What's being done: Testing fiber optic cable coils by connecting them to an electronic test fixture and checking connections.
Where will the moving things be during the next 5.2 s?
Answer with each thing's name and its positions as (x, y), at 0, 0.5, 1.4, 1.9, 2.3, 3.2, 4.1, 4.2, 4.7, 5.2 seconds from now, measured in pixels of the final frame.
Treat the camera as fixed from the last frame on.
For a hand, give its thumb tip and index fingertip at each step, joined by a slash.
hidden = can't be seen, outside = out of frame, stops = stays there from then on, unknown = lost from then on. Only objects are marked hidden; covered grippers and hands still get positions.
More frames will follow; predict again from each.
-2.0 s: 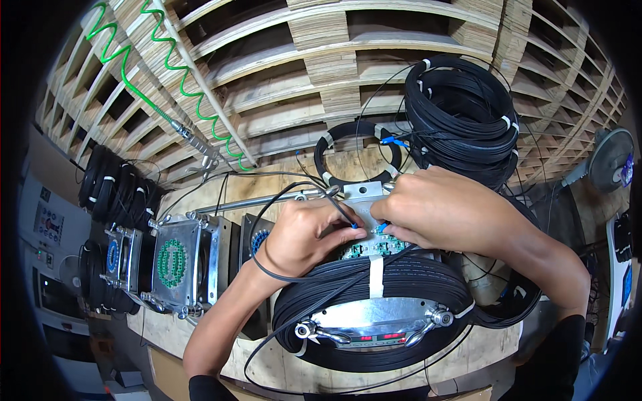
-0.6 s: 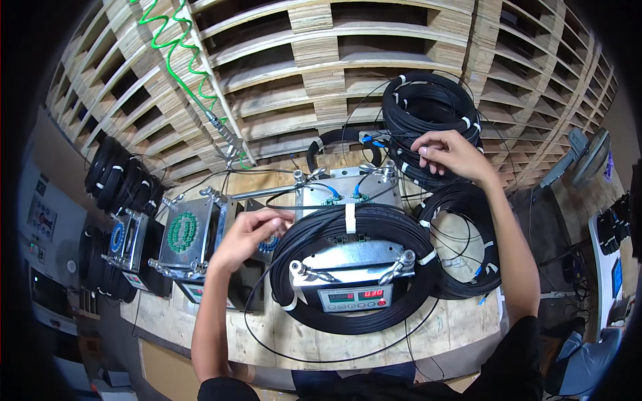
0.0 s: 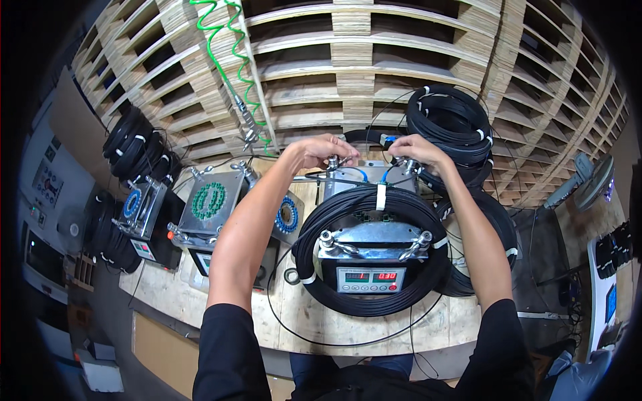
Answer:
left hand: (353, 151)/(356, 155) (344, 144)/(348, 147) (315, 149)/(320, 149) (316, 148)/(321, 155) (310, 149)/(316, 156) (307, 149)/(319, 153) (312, 150)/(319, 153) (315, 151)/(321, 154) (318, 149)/(325, 147) (320, 148)/(324, 150)
right hand: (390, 151)/(388, 154) (368, 142)/(366, 140) (342, 156)/(348, 160) (404, 147)/(396, 150) (418, 151)/(410, 154) (422, 147)/(411, 155) (420, 147)/(413, 156) (422, 148)/(413, 156) (422, 147)/(414, 155) (429, 147)/(421, 153)

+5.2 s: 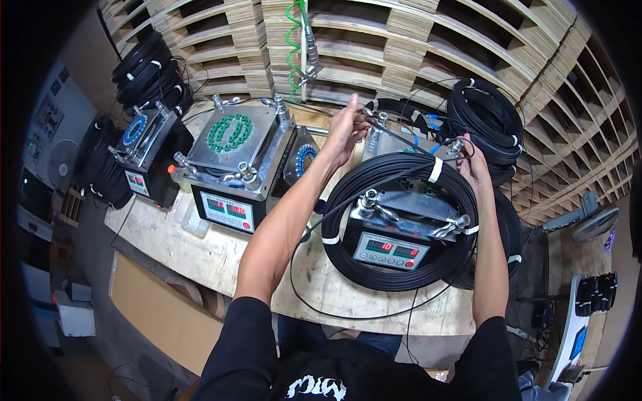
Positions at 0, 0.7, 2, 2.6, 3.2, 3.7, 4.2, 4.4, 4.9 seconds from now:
left hand: (359, 104)/(360, 107) (360, 105)/(365, 108) (352, 113)/(353, 107) (364, 219)/(346, 216) (347, 217)/(341, 205) (348, 211)/(341, 194) (341, 201)/(340, 198) (342, 201)/(339, 202) (341, 201)/(334, 209)
right hand: (465, 135)/(455, 138) (465, 138)/(457, 137) (471, 139)/(460, 137) (445, 234)/(449, 217) (432, 241)/(444, 222) (431, 241)/(443, 223) (455, 233)/(461, 235) (459, 232)/(463, 235) (464, 233)/(469, 229)

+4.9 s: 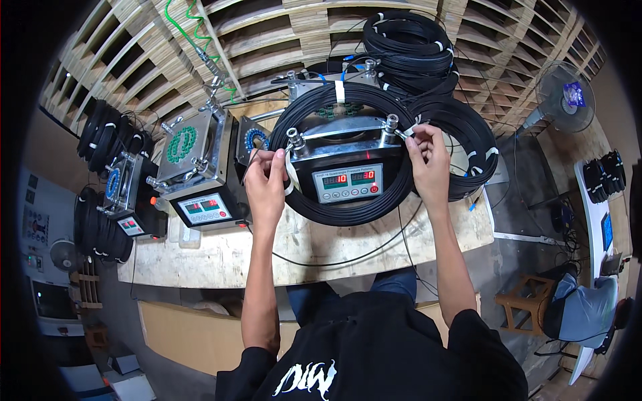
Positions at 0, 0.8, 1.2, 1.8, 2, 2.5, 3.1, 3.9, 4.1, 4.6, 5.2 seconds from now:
left hand: (280, 151)/(281, 162) (283, 151)/(278, 162) (281, 156)/(280, 166) (277, 157)/(282, 163) (278, 158)/(288, 171) (304, 172)/(309, 180) (279, 167)/(263, 139) (282, 166)/(267, 139) (282, 167)/(267, 140) (283, 169)/(267, 141) (270, 157)/(269, 142)
right hand: (409, 136)/(415, 131) (407, 131)/(414, 139) (407, 133)/(410, 135) (405, 132)/(408, 132) (406, 134)/(409, 136) (407, 140)/(408, 135) (363, 222)/(370, 194) (364, 226)/(368, 194) (365, 226)/(368, 197) (372, 224)/(375, 206) (397, 191)/(394, 184)

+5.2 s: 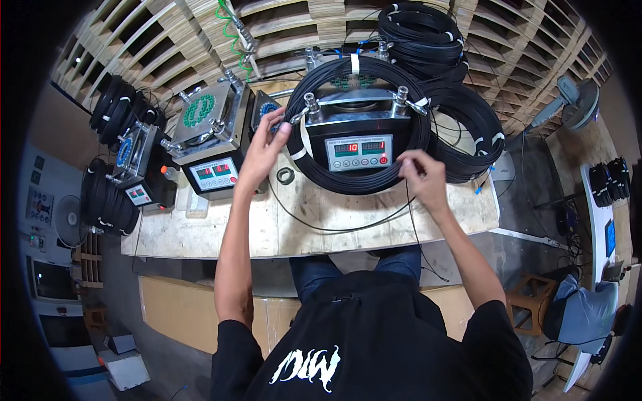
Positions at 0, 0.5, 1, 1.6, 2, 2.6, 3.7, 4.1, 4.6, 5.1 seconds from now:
left hand: (284, 122)/(284, 111) (292, 62)/(298, 70) (296, 67)/(307, 72) (295, 71)/(304, 76) (294, 77)/(292, 77) (279, 70)/(291, 75) (294, 212)/(293, 201) (276, 179)/(283, 174) (284, 182)/(289, 173) (276, 121)/(268, 102)
right hand: (404, 162)/(401, 155) (408, 57)/(405, 52) (398, 63)/(389, 62) (397, 64)/(387, 62) (399, 61)/(389, 61) (413, 52)/(395, 58) (437, 170)/(442, 158) (416, 178)/(417, 178) (421, 176)/(421, 172) (392, 60)/(385, 50)

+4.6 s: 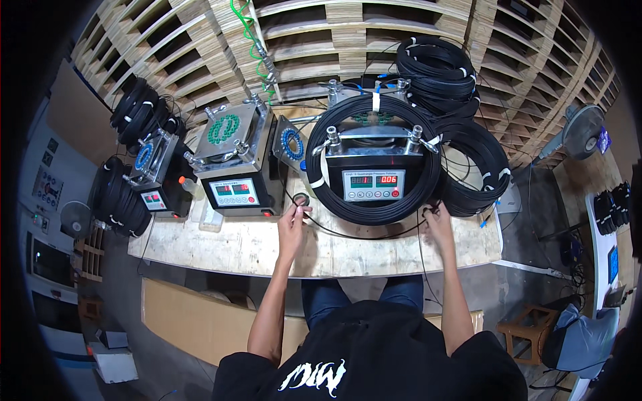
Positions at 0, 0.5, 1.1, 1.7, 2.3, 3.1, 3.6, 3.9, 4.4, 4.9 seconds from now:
left hand: (300, 207)/(305, 199) (298, 150)/(292, 131) (296, 133)/(302, 121) (303, 130)/(308, 117) (322, 117)/(327, 107) (329, 108)/(333, 102) (349, 103)/(350, 98) (322, 118)/(324, 109) (340, 104)/(342, 100) (312, 116)/(312, 110)
right hand: (429, 210)/(430, 206) (409, 99)/(403, 89) (395, 95)/(392, 93) (398, 94)/(395, 87) (394, 94)/(391, 91) (391, 97)/(390, 94) (390, 101)/(389, 100) (392, 98)/(391, 98) stops

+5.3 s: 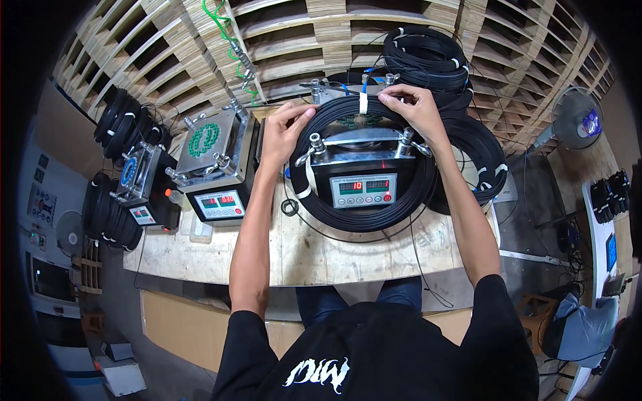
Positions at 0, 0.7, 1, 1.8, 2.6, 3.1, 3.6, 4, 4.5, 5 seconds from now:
left hand: (313, 112)/(316, 105) (309, 116)/(313, 110) (314, 112)/(318, 108) (300, 138)/(298, 128) (305, 78)/(304, 90) (299, 84)/(304, 79) (301, 159)/(296, 153) (301, 164)/(294, 152) (292, 194)/(287, 180) (289, 146)/(289, 130)
right hand: (382, 98)/(380, 96) (392, 96)/(385, 94) (391, 103)/(387, 97) (406, 104)/(401, 100) (415, 66)/(408, 69) (392, 69)/(392, 79) (428, 143)/(432, 136) (427, 149)/(429, 147) (425, 191)/(428, 189) (441, 137)/(436, 132)

